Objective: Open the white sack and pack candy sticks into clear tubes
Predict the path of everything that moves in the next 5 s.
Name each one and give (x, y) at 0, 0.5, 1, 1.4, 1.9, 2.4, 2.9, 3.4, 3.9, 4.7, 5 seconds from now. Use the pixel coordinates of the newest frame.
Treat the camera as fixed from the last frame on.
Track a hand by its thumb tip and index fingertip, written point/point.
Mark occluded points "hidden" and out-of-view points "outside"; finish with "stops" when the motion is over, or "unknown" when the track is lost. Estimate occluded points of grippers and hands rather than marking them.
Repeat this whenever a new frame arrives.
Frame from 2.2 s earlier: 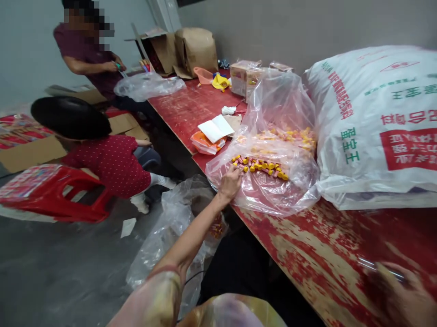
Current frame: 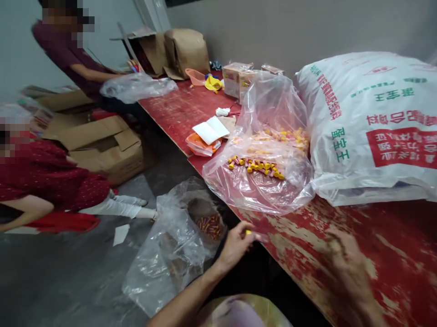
pink candy stick with yellow cap: hidden hidden (234, 171) (303, 228) (316, 257) (331, 264) (232, 225) hidden hidden hidden hidden
clear tube: hidden hidden hidden (320, 237) (324, 264) (277, 244) (239, 228) hidden hidden hidden hidden
pink candy stick with yellow cap: hidden hidden hidden hidden hidden hidden hidden hidden hidden (310, 234) (318, 247)
clear tube: hidden hidden hidden hidden hidden hidden hidden hidden hidden (323, 243) (324, 254)
left hand: (257, 234)/(255, 231) (220, 188)/(222, 186) (238, 173)/(237, 169) (307, 230)/(303, 223) (311, 257)/(322, 256) (310, 251)/(319, 246) (235, 225)/(234, 221) (232, 167)/(238, 165) (239, 167)/(240, 165) (308, 234)/(309, 231) (309, 245)/(318, 238)
right hand: (331, 243)/(326, 234) (359, 213)/(362, 210) (357, 220)/(355, 218) (333, 246)/(323, 236) (321, 262)/(316, 261) (334, 265)/(337, 274) (335, 218)/(336, 209) (338, 192)/(336, 191) (327, 189)/(330, 187) (322, 246)/(315, 235) (316, 247)/(310, 241)

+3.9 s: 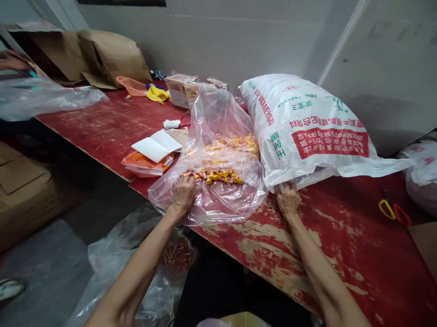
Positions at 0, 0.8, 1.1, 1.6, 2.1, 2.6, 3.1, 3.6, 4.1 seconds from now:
pink candy stick with yellow cap: hidden (269, 232) (277, 242) (294, 258) (259, 249) hidden hidden hidden hidden
clear tube: hidden (280, 236) (283, 246) (273, 249) (263, 251) hidden hidden hidden hidden
pink candy stick with yellow cap: hidden hidden hidden hidden hidden hidden hidden (211, 202) (253, 234)
clear tube: hidden hidden hidden hidden hidden hidden hidden (276, 223) (260, 236)
left hand: (195, 183)/(197, 181) (267, 233)/(268, 229) (270, 243)/(277, 233) (263, 247)/(273, 237) (257, 243)/(260, 245) (166, 254)/(169, 249) (191, 182)/(193, 179) (208, 202)/(211, 199) (243, 232)/(249, 234)
right hand: (277, 186)/(279, 183) (280, 240)/(274, 231) (276, 243)/(271, 239) (291, 258)/(293, 261) (268, 248)/(258, 244) (277, 190)/(283, 184) (289, 209)/(291, 207) (274, 221)/(269, 210) (266, 242)/(260, 234)

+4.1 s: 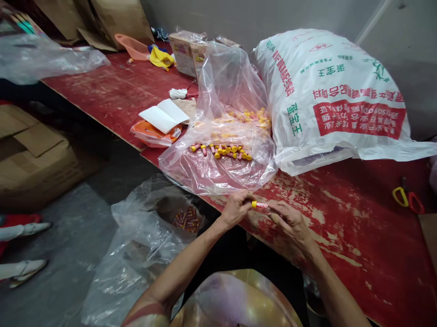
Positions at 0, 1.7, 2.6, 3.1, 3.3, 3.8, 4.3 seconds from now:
pink candy stick with yellow cap: (259, 205) (278, 223) hidden hidden hidden hidden hidden
clear tube: (266, 208) (282, 225) hidden hidden hidden hidden hidden
pink candy stick with yellow cap: hidden hidden hidden hidden hidden (261, 195) (284, 226)
clear tube: hidden hidden hidden hidden (299, 183) (268, 201) hidden
left hand: (249, 203)/(255, 205) (265, 217)/(269, 206) (191, 179)/(194, 179) (203, 150)/(205, 149) unknown
right hand: (272, 213)/(266, 206) (274, 214)/(276, 213) (308, 155)/(313, 158) (300, 181)/(302, 173) (294, 187)/(298, 179) (269, 202)/(271, 199) (288, 227)/(284, 227)

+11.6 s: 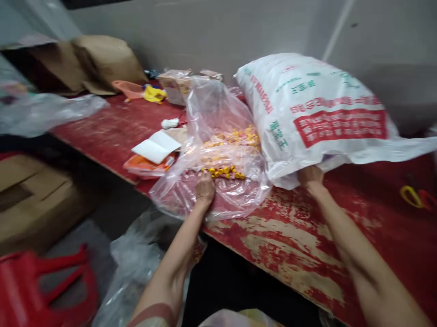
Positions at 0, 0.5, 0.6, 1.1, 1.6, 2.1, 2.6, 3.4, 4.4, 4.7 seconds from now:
pink candy stick with yellow cap: hidden (220, 205) (226, 212) (266, 234) (272, 244) (271, 243) (269, 241) hidden hidden hidden
clear tube: hidden hidden hidden (278, 235) (277, 247) (274, 245) (272, 244) hidden hidden hidden
pink candy stick with yellow cap: hidden hidden hidden hidden hidden hidden hidden hidden (226, 186) (267, 225)
clear tube: hidden hidden hidden hidden hidden hidden hidden hidden (283, 216) (277, 226)
left hand: (210, 178)/(209, 176) (219, 203)/(218, 202) (229, 211)/(227, 208) (261, 232)/(262, 229) (271, 242)/(274, 242) (264, 238)/(270, 237) (266, 244)/(269, 240) (174, 226)/(178, 220) (227, 187)/(226, 185) (264, 227)/(263, 224)

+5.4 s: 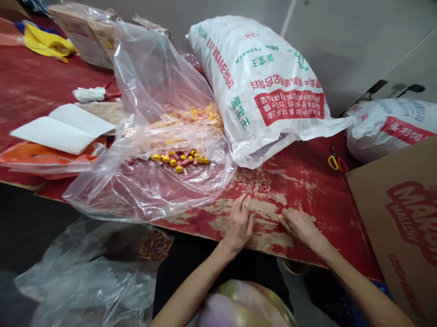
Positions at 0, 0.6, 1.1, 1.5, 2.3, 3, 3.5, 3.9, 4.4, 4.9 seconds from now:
pink candy stick with yellow cap: (281, 217) (273, 217) (144, 262) hidden hidden hidden hidden hidden hidden hidden
clear tube: (263, 213) (278, 219) (151, 255) hidden hidden hidden hidden hidden hidden hidden
pink candy stick with yellow cap: hidden hidden hidden hidden (233, 208) (254, 220) (264, 214) (210, 234) hidden hidden
clear tube: hidden hidden hidden hidden (247, 206) (259, 221) (236, 224) (215, 227) hidden hidden
left hand: (251, 214)/(253, 197) (261, 206)/(262, 193) (154, 253)/(155, 247) (143, 221)/(146, 217) (229, 211)/(231, 206) (248, 228)/(254, 213) (239, 217)/(244, 205) (209, 237)/(213, 228) (154, 215)/(158, 209) (189, 171)/(192, 168)
right hand: (285, 216)/(286, 220) (274, 220)/(272, 220) (261, 197)/(258, 190) (261, 194)/(262, 190) (245, 209)/(244, 201) (258, 221)/(256, 220) (264, 215)/(265, 220) (257, 202)/(254, 200) (269, 174)/(271, 173) (256, 193)/(259, 192)

